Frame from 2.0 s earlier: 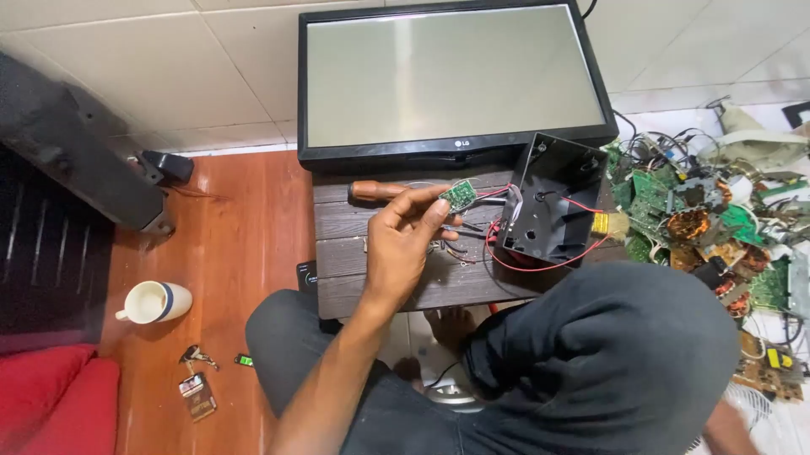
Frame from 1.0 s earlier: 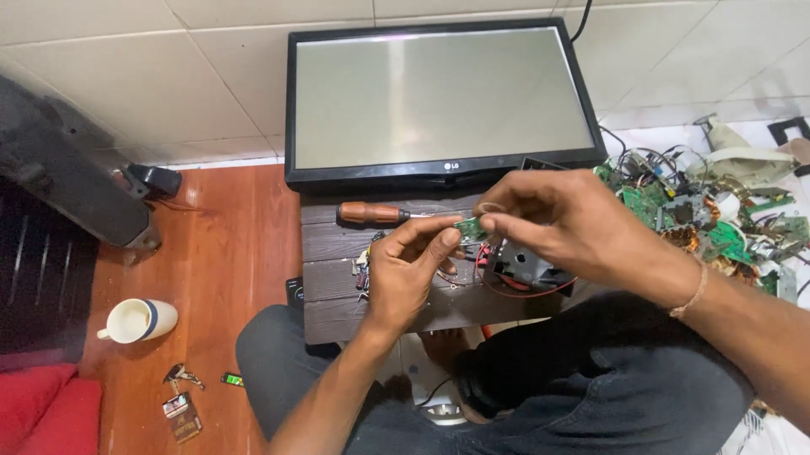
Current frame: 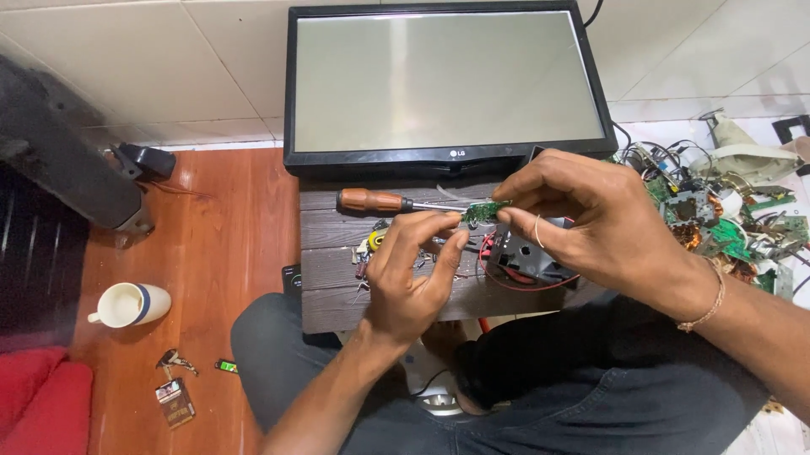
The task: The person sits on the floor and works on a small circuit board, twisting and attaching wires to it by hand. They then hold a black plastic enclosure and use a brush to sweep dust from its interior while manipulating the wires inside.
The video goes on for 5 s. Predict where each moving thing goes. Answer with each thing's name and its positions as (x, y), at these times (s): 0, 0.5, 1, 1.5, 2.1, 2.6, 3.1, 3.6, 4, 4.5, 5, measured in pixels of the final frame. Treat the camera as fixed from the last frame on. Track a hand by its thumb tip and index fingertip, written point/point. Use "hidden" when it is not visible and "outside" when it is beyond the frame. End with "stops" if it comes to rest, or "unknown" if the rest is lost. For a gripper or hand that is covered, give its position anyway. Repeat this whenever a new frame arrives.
small green circuit board with wires: (483, 212) (483, 215) (479, 218) (477, 225) (475, 229) (477, 222) (474, 229) (477, 224) (474, 230) (473, 226) (480, 220)
left hand: (464, 237)/(452, 216) (468, 240)/(458, 216) (461, 235)/(455, 212) (457, 229)/(458, 213) (456, 233)/(458, 217) (459, 230)/(462, 214) (457, 236)/(460, 225) (458, 234)/(459, 224) (458, 237)/(458, 230) stops
right hand: (505, 224)/(499, 204) (501, 229)/(496, 208) (496, 234)/(486, 212) (497, 240)/(486, 220) (495, 240)/(483, 224) (498, 236)/(488, 218) (497, 241)/(487, 225) (499, 234)/(492, 220) (499, 237)/(490, 222) (497, 230)/(487, 220) (503, 224)/(492, 211)

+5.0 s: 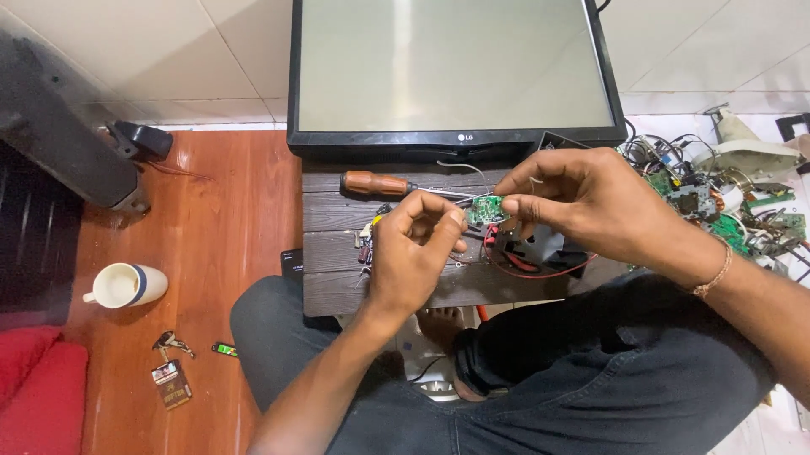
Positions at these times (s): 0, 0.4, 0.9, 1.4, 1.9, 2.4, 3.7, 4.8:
left hand: (456, 222)/(459, 221) (462, 213)/(460, 221) (457, 212)/(468, 203) (468, 219)/(471, 204) (469, 221)/(471, 212) (467, 224)/(469, 216) (465, 224)/(467, 217) (478, 225)/(481, 217)

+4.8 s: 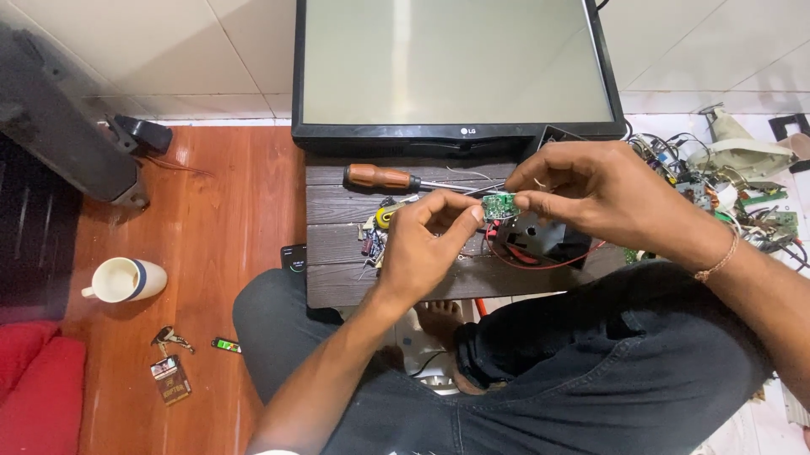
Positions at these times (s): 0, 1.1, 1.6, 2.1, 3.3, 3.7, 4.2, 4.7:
left hand: (478, 218)/(482, 211) (472, 207)/(474, 199) (464, 204)/(466, 206) (463, 202)/(458, 180) (474, 210)/(474, 187) (472, 210)/(473, 194) (470, 209)/(475, 194) (471, 214)/(474, 203)

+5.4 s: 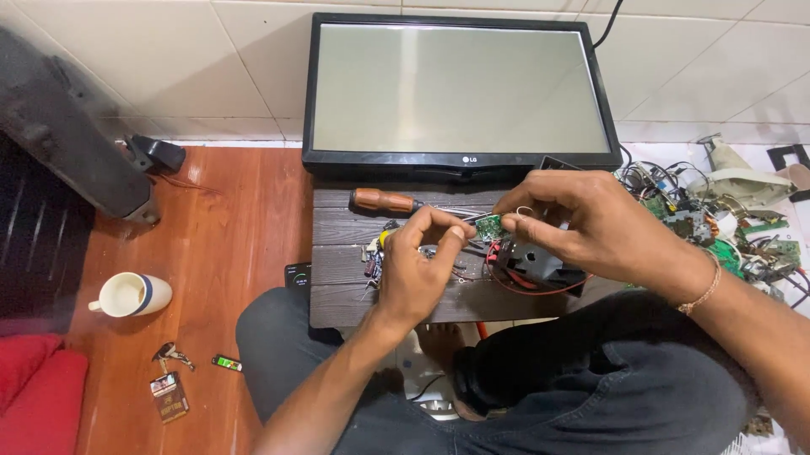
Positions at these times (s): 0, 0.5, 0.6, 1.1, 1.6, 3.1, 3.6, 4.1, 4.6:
left hand: (457, 233)/(466, 231) (468, 229)/(465, 224) (469, 228)/(465, 220) (476, 236)/(473, 222) (477, 239)/(476, 234) (478, 238)/(486, 233) (483, 243)/(484, 231) (486, 248)/(486, 235) (477, 243)/(482, 237)
right hand: (510, 227)/(502, 217) (509, 225)/(506, 215) (510, 225)/(507, 213) (509, 224)/(505, 214) (509, 229)/(505, 219) (516, 243)/(501, 216) (516, 239)/(509, 226) (512, 239)/(509, 232) (509, 234)/(508, 228)

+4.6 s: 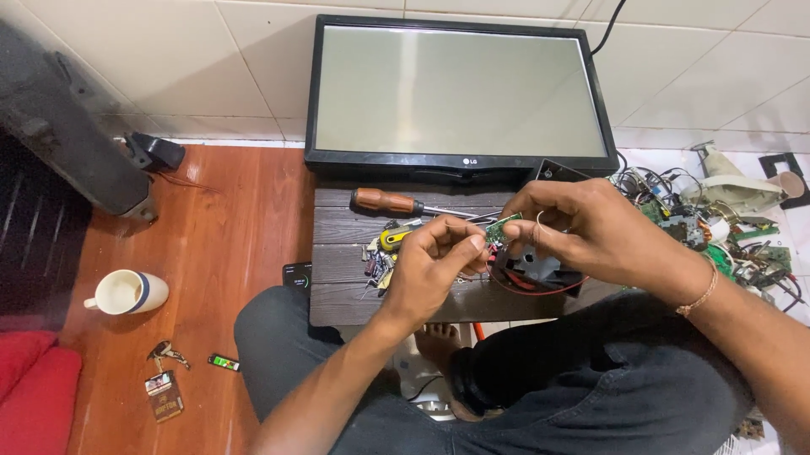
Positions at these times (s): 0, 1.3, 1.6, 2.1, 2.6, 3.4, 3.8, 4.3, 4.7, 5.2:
small green circuit board with wires: (499, 230) (498, 232) (497, 226) (503, 207) (504, 209) (506, 224) (496, 236) stops
left hand: (477, 245)/(482, 240) (479, 244)/(485, 239) (478, 240)/(486, 235) (467, 231)/(467, 225) (453, 226)/(459, 265) (468, 233)/(471, 223) (488, 246)/(485, 227) (488, 246)/(485, 231) (485, 245)/(486, 230) (479, 247)/(483, 231)
right hand: (509, 236)/(508, 231) (510, 238)/(503, 225) (510, 235)/(501, 222) (519, 218)/(512, 205) (517, 217)/(514, 206) (519, 231)/(518, 226) (509, 239)/(510, 238) (506, 242)/(509, 241) (510, 234)/(508, 234) (507, 239)/(503, 232)

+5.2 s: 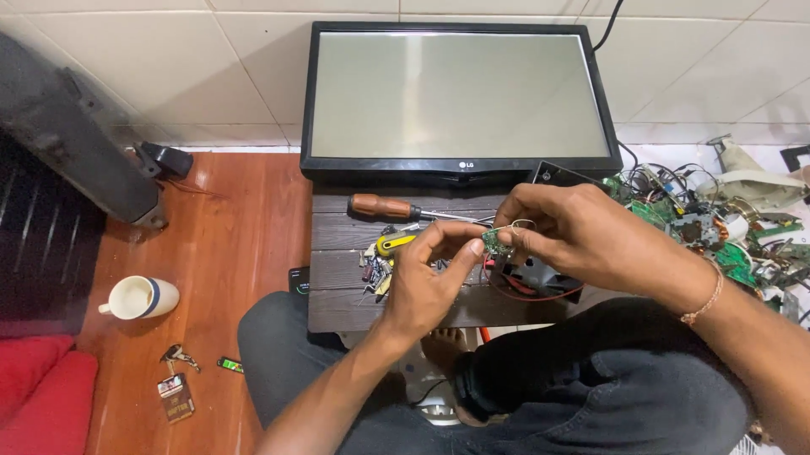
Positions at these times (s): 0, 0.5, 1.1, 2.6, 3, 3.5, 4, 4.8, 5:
left hand: (479, 249)/(483, 233) (478, 249)/(481, 233) (457, 239)/(463, 226) (475, 244)/(476, 231) (474, 244)/(476, 231) (474, 244)/(478, 234) (470, 242)/(475, 238) stops

